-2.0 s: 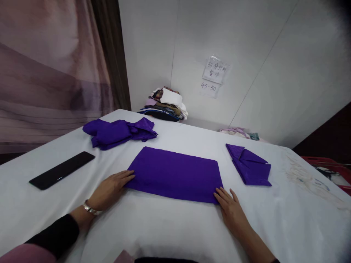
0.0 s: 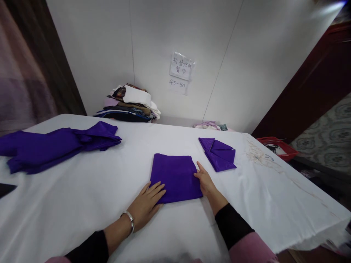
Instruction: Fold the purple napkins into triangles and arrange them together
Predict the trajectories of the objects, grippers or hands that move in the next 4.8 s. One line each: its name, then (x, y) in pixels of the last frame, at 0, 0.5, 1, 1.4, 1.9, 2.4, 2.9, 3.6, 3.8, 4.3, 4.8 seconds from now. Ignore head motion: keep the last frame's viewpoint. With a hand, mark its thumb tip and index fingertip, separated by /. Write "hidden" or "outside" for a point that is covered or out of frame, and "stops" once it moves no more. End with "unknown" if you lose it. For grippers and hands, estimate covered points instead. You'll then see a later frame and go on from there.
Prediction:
purple cloth napkin: (175, 178) (176, 178) (176, 178) (174, 177) (172, 175) (171, 181) (175, 176) (174, 177) (174, 178) (175, 177) (162, 185)
left hand: (161, 203)/(168, 192) (161, 203)/(166, 191) (159, 202)/(166, 191) (162, 205)/(167, 191) (165, 225)/(168, 197) (165, 231)/(167, 198) (165, 229)/(168, 197) (165, 224)/(168, 195) (164, 221)/(168, 196) (152, 200)/(161, 203) (127, 191)/(140, 188)
right hand: (194, 176)/(197, 162) (194, 175)/(199, 161) (195, 176)/(200, 163) (181, 201)/(180, 183) (164, 196)/(159, 178) (150, 170)/(150, 160) (151, 193)/(151, 175) (192, 205)/(191, 186) (191, 211)/(187, 192) (200, 201)/(189, 194) (163, 202)/(155, 195)

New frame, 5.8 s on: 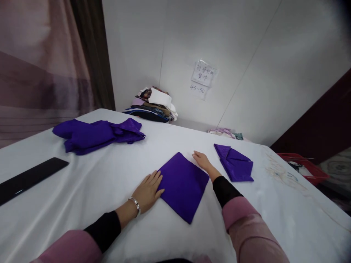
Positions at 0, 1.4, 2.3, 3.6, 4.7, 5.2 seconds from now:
purple cloth napkin: (183, 184) (170, 190) (171, 189) (172, 186) (168, 189) (164, 185)
left hand: (164, 190)/(163, 177) (164, 174)/(163, 163) (168, 172)/(160, 161) (176, 224)/(186, 212) (143, 212)/(149, 197) (134, 203)/(136, 188)
right hand: (193, 155)/(193, 151) (174, 178)/(173, 167) (181, 170)/(185, 161) (204, 183)/(198, 177) (181, 184)/(180, 186) (176, 172)/(173, 169)

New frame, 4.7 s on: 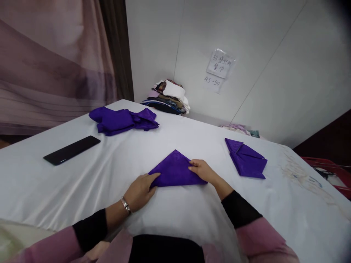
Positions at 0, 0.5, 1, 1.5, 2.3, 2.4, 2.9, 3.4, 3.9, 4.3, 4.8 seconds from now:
purple cloth napkin: (177, 171) (173, 168) (172, 168) (172, 167) (172, 167) (172, 167) (176, 165) (178, 164) (181, 164) (182, 164) (179, 167)
left hand: (154, 186)/(160, 175) (148, 178)/(150, 166) (141, 179)/(146, 168) (141, 179)/(143, 177) (136, 178)/(142, 179) (134, 178)/(142, 179) (171, 168)/(174, 162) (182, 167)/(180, 156) (182, 166)/(179, 155) (182, 166)/(180, 155) (181, 166)/(185, 156)
right hand: (188, 168)/(187, 170) (184, 159)/(182, 156) (183, 158)/(182, 152) (183, 158)/(182, 153) (182, 158)/(182, 152) (182, 158)/(182, 152) (182, 157)/(181, 152) (183, 156)/(184, 149) (192, 157)/(194, 151) (205, 157)/(206, 153) (173, 157)/(174, 150)

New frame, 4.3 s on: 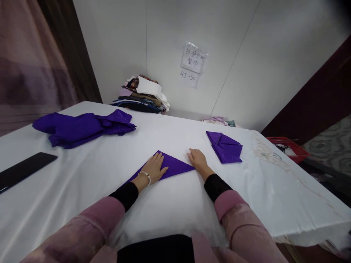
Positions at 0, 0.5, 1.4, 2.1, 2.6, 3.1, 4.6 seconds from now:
purple cloth napkin: (167, 165) (163, 169) (160, 171) (157, 172) (159, 172) (156, 172) (159, 169)
left hand: (167, 167)/(163, 157) (166, 167)/(169, 156) (166, 169)/(168, 157) (118, 182)/(116, 170) (172, 182)/(164, 163) (134, 199)/(125, 181) (165, 177)/(159, 161)
right hand: (189, 154)/(190, 150) (156, 160)/(156, 153) (151, 167)/(151, 154) (152, 169)/(153, 157) (157, 167)/(154, 157) unknown

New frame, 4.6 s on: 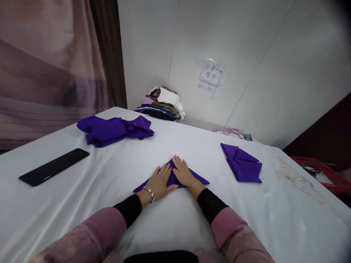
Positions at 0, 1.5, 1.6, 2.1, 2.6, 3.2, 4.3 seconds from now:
purple cloth napkin: (172, 176) (174, 173) (174, 173) (177, 173) (178, 173) (179, 174) (180, 176)
left hand: (178, 186)/(173, 169) (177, 182)/(171, 168) (177, 178)/(172, 166) (182, 175)/(178, 163) (183, 175)/(178, 162) (180, 167)/(178, 163) (166, 167)/(164, 169)
right hand: (173, 169)/(172, 159) (176, 185)/(177, 169) (176, 186)/(177, 170) (178, 186)/(179, 170) (200, 189)/(199, 173) (209, 182)/(206, 175) (160, 228)/(162, 196)

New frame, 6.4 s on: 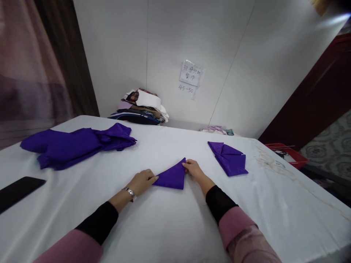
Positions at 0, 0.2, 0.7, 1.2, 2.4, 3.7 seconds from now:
purple cloth napkin: (173, 177) (173, 176) (173, 177) (173, 176) (173, 177) (174, 186)
left hand: (158, 176)/(153, 184) (158, 176)/(154, 184) (158, 177)/(153, 183) (156, 174)/(153, 184) (155, 176)/(152, 180) (183, 209)/(179, 186)
right hand: (182, 164)/(184, 165) (183, 163)/(184, 165) (185, 165)/(185, 164) (184, 162)/(184, 161) (183, 163)/(183, 162) (191, 174)/(191, 171)

